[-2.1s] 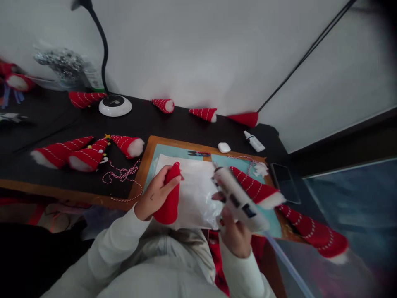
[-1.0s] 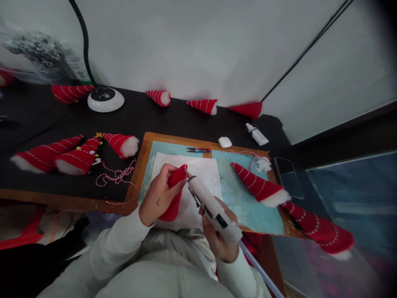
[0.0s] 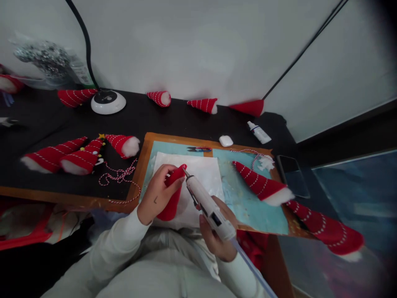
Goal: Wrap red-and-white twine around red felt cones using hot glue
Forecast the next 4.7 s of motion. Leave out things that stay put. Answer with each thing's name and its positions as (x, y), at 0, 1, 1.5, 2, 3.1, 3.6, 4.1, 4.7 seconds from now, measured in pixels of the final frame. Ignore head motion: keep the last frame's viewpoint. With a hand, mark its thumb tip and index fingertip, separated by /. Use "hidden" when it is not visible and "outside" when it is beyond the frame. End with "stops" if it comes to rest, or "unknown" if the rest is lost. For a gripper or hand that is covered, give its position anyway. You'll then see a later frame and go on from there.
red felt cone: (171, 195) (176, 201) (175, 206) (174, 202) (142, 196) (158, 199) (161, 195) (153, 201)
white hot glue gun: (209, 208) (225, 210) (227, 216) (234, 208) (215, 180) stops
red-and-white twine: (252, 152) (252, 152) (252, 152) (252, 152) (246, 150) (271, 135) (255, 148) (164, 223)
left hand: (182, 176)/(180, 173) (180, 175)/(180, 174) (180, 178)/(182, 177) (173, 170)/(182, 172) (145, 170)/(148, 167) (158, 170)/(164, 169) (156, 164)/(166, 166) (149, 162)/(155, 164)
right hand: (201, 213)/(197, 213) (210, 215)/(202, 217) (208, 216)/(204, 220) (225, 212)/(221, 208) (235, 154)/(237, 150) (274, 108)/(275, 108) unknown

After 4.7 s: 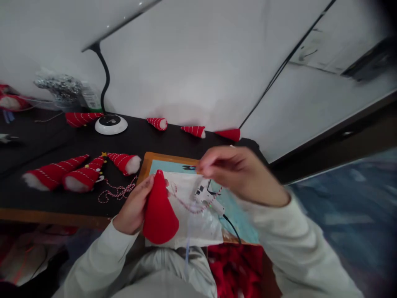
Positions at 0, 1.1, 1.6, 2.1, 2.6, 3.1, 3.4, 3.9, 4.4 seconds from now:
red felt cone: (160, 211) (169, 208) (170, 209) (169, 210) (170, 210) (176, 196) (183, 196) (183, 182) (194, 179)
red-and-white twine: (189, 205) (179, 192) (183, 203) (183, 210) (191, 212) (188, 215) (189, 219) (182, 215) (184, 211)
left hand: (158, 176)/(161, 179) (170, 183)/(170, 183) (171, 185)/(171, 185) (171, 187)/(171, 188) (173, 187)/(171, 188) (168, 188)/(170, 191) (173, 191)/(173, 200) (178, 185)/(171, 185) (178, 179)/(174, 184)
right hand: (202, 165)/(201, 168) (176, 190)/(176, 199) (181, 186)/(179, 206) (178, 188)/(179, 208) (188, 184)/(178, 205) (194, 192)/(188, 189) (184, 214)/(178, 183) (172, 196)/(189, 176) (192, 181)/(201, 172)

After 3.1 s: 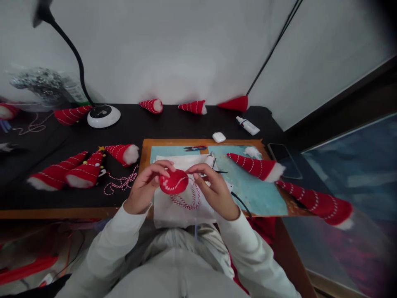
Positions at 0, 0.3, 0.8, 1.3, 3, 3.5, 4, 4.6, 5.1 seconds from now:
red felt cone: (174, 181) (177, 182) (180, 165) (192, 161) hidden (188, 193) (193, 194) (188, 206) (195, 218)
red-and-white twine: (188, 199) (185, 205) (181, 200) (182, 197) (176, 196) (172, 189) (176, 193) (175, 190) (177, 188)
left hand: (161, 175)/(166, 177) (161, 179)/(166, 188) (174, 170)/(169, 170) (172, 163)/(170, 169) (181, 190)/(180, 180) (191, 184)/(179, 180) (181, 177)/(176, 180) (184, 176)/(177, 179) (188, 188)/(187, 182)
right hand: (193, 174)/(187, 172) (180, 201)/(172, 168) (169, 182)/(187, 158) (190, 163)/(199, 151) unknown

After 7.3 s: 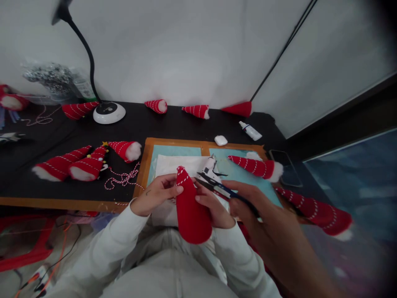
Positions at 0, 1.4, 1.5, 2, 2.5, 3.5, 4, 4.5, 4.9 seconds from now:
red felt cone: (192, 208) (191, 200) (191, 199) (194, 188) (188, 186) (189, 178) (188, 186) (197, 178) (193, 191)
red-and-white twine: (180, 182) (175, 188) (175, 189) (181, 194) (176, 191) (182, 178) (184, 179) (181, 189) (188, 177)
left hand: (184, 188)/(190, 181) (181, 183)/(174, 185) (178, 184)/(174, 187) (179, 194)/(181, 194) (178, 178)/(173, 180) (186, 185)/(186, 189) (187, 185)/(186, 192) (180, 184)/(180, 190) (185, 181)/(184, 188)

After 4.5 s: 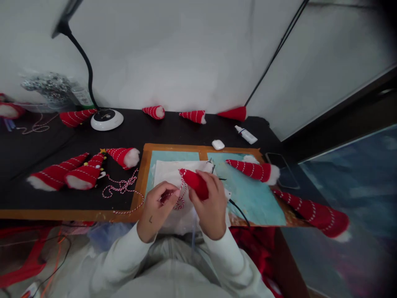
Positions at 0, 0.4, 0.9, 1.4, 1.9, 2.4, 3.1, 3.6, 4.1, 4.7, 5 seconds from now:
red felt cone: (196, 184) (192, 198) (197, 211) (201, 222) (188, 211) (183, 211) (187, 218) (183, 199) (184, 209) (184, 200) (188, 207)
red-and-white twine: (180, 195) (186, 183) (181, 190) (183, 193) (181, 189) (177, 191) (176, 194) (173, 184) (177, 191) (177, 188) (181, 190)
left hand: (179, 191)/(179, 196) (184, 187)/(183, 194) (181, 185)/(178, 193) (190, 200)/(192, 195) (187, 193)/(181, 187) (187, 199)/(185, 192) (179, 199)/(184, 192) (181, 188)/(179, 180) (178, 198)/(182, 191) (184, 195)/(182, 184) (181, 196)/(185, 188)
right hand: (193, 186)/(197, 171) (193, 188)/(193, 180) (195, 194)/(185, 188) (195, 196)/(181, 197) (180, 211)/(183, 199) (192, 213)/(187, 192) (189, 213)/(181, 200) (186, 206)/(188, 189) (190, 206)/(178, 196) (183, 205)/(185, 186) (195, 200)/(185, 190)

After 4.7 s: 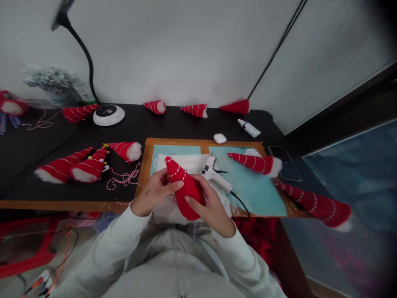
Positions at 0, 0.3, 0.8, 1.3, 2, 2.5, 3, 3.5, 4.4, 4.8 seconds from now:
red felt cone: (185, 190) (189, 196) (184, 184) (186, 191) (181, 188) (178, 182) (184, 174) (183, 181) (187, 176) (199, 173)
left hand: (185, 185)/(183, 175) (183, 185)/(187, 178) (184, 179)/(179, 172) (178, 186)/(183, 180) (178, 182)/(181, 178) (178, 179)/(178, 173) (176, 175)/(170, 183) (178, 177)/(177, 177) (171, 174)/(169, 181) (164, 175)/(161, 183)
right hand: (184, 195)/(186, 177) (196, 189)/(187, 181) (181, 193)/(188, 178) (193, 188)/(181, 184) (189, 189)/(183, 179) (181, 190)/(182, 175) (182, 183)/(187, 171) (191, 182)/(186, 177) (196, 183)/(188, 176) (207, 180)/(202, 178)

